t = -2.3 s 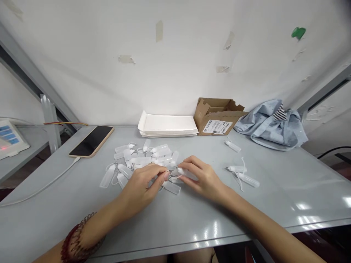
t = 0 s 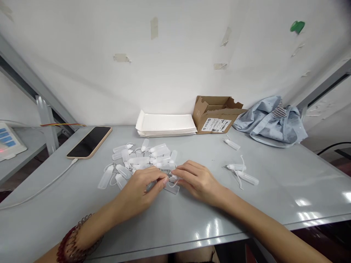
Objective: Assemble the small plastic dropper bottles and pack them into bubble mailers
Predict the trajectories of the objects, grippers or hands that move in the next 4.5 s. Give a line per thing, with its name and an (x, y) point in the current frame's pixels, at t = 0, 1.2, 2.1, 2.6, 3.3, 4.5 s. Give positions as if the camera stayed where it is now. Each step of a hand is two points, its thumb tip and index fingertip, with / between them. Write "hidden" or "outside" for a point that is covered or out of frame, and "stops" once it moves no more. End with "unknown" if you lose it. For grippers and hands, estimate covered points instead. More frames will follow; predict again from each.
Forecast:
small plastic dropper bottle: (177, 179) (175, 179) (174, 174) (181, 172) stops
small plastic dropper bottle: (233, 145) (233, 145) (233, 145) (227, 143) (211, 143) (186, 180)
left hand: (166, 178)/(167, 188) (166, 183)/(163, 196) (162, 171)/(164, 165) (159, 168)/(163, 167) (160, 171)/(165, 176) (163, 175)/(171, 178)
right hand: (177, 180)/(173, 175) (178, 181)/(171, 179) (169, 180)/(168, 171) (218, 136)/(215, 135) (208, 145)/(207, 143) (184, 174)/(181, 171)

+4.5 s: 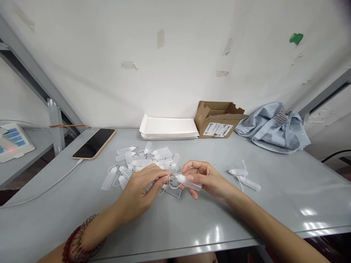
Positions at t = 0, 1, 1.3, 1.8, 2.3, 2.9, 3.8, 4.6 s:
small plastic dropper bottle: (189, 183) (189, 183) (190, 185) (190, 186) (190, 186) (190, 188) (183, 178) (144, 199)
left hand: (166, 178)/(173, 180) (166, 180)/(177, 181) (168, 184)/(176, 185) (168, 185)/(173, 189) (169, 185)/(173, 190) (167, 188)/(173, 192) (160, 176)/(167, 178) (142, 156)/(146, 147)
right hand: (187, 177)/(184, 174) (185, 178)/(185, 177) (184, 179)/(186, 178) (184, 182)/(187, 180) (183, 181)/(188, 180) (181, 184)/(187, 181) (188, 169)/(190, 173) (242, 173)/(242, 171)

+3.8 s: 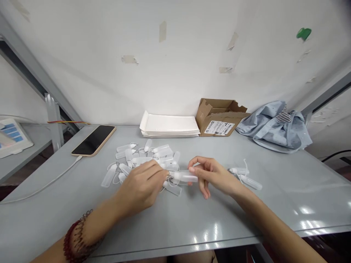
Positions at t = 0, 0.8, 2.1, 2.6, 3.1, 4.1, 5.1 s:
small plastic dropper bottle: (185, 177) (146, 197) stops
small plastic dropper bottle: (239, 171) (240, 170) (190, 165) (185, 173) (186, 174) (185, 175) (182, 177)
left hand: (161, 174)/(168, 176) (143, 154)/(147, 145) (168, 173)/(170, 175) (166, 170)/(168, 172) (166, 169)/(169, 172) (167, 171)/(170, 174) (169, 174)/(172, 178)
right hand: (190, 168)/(191, 171) (244, 172)/(243, 170) (185, 171)/(189, 166) (184, 179)/(180, 170) (184, 180)/(181, 170) (184, 181)/(181, 172) (185, 183)/(180, 173)

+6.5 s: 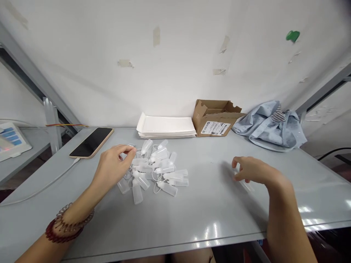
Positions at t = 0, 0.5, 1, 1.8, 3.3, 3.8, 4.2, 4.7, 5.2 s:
small plastic dropper bottle: (244, 183) (220, 163) (184, 184) (188, 177) (188, 191) (187, 191) (185, 191) (183, 194) (183, 195)
left hand: (135, 150)/(136, 154) (140, 152)/(142, 155) (168, 181)/(172, 178) (166, 176)/(167, 174) (169, 182)/(172, 185) (169, 184)/(170, 185) (172, 187)/(173, 191) (171, 190)/(173, 196) (171, 193)/(173, 201)
right hand: (238, 178)/(234, 170) (218, 164)/(218, 162) (190, 181)/(189, 171) (191, 174)/(190, 166) (182, 188)/(180, 184) (179, 189)/(181, 185) (178, 187)/(181, 187) (178, 188)/(181, 189) (178, 191)/(181, 190)

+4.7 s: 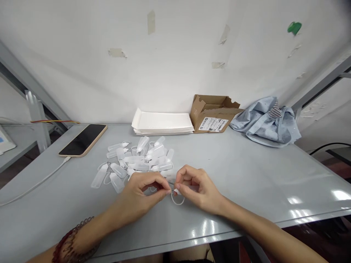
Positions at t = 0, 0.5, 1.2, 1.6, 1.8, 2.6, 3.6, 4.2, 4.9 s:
small plastic dropper bottle: (181, 192) (181, 193) (146, 144) (146, 144) (146, 144) hidden hidden hidden hidden
white mailer envelope: (163, 121) (163, 121) (163, 121) (163, 121) (163, 121) (162, 120) (195, 138) (199, 157) (190, 147)
bubble wrap pouch: hidden hidden hidden hidden hidden hidden (188, 138) (205, 150) (232, 156)
left hand: (168, 189)/(170, 195) (168, 191)/(170, 200) (133, 149)/(133, 150) (134, 149)/(136, 151) (130, 146)/(133, 149) (126, 145)/(130, 149) (155, 139)/(162, 137) (173, 161)/(175, 157) (170, 149)/(171, 154)
right hand: (175, 186)/(178, 187) (176, 189)/(178, 188) (188, 162)/(188, 160) (189, 160)/(190, 159) (188, 158)/(189, 159) (161, 133)/(160, 113) (200, 142)/(186, 129) (182, 169)/(179, 141) (196, 156)/(188, 138)

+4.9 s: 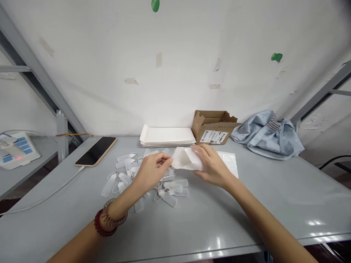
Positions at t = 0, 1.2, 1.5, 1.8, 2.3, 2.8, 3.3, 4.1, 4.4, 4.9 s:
small plastic dropper bottle: (179, 183) (179, 183) (179, 183) (182, 183) (186, 179) (177, 170) hidden hidden hidden hidden
small plastic dropper bottle: (168, 198) (168, 198) (168, 198) (168, 198) (168, 198) (168, 198) (168, 198) (167, 201) (170, 170) (177, 175)
white mailer envelope: (191, 159) (191, 167) (193, 159) (195, 155) (191, 160) (190, 169) (188, 172) (192, 161) (187, 168) (186, 174)
left hand: (173, 160)/(174, 165) (177, 170)/(183, 160) (175, 168)/(178, 169) (182, 196)/(183, 191) (187, 184)/(188, 182) (176, 171)/(180, 166) (177, 174)/(181, 181) (164, 200)/(166, 204) (172, 175)/(176, 176) (173, 175)/(176, 173)
right hand: (198, 168)/(190, 150) (195, 175)/(185, 160) (199, 169)/(191, 152) (201, 165)/(194, 148) (198, 169)/(190, 153) (193, 178)/(182, 162) (190, 181)/(179, 164) (200, 171)/(190, 152) (196, 178)/(184, 159) (190, 184)/(179, 165)

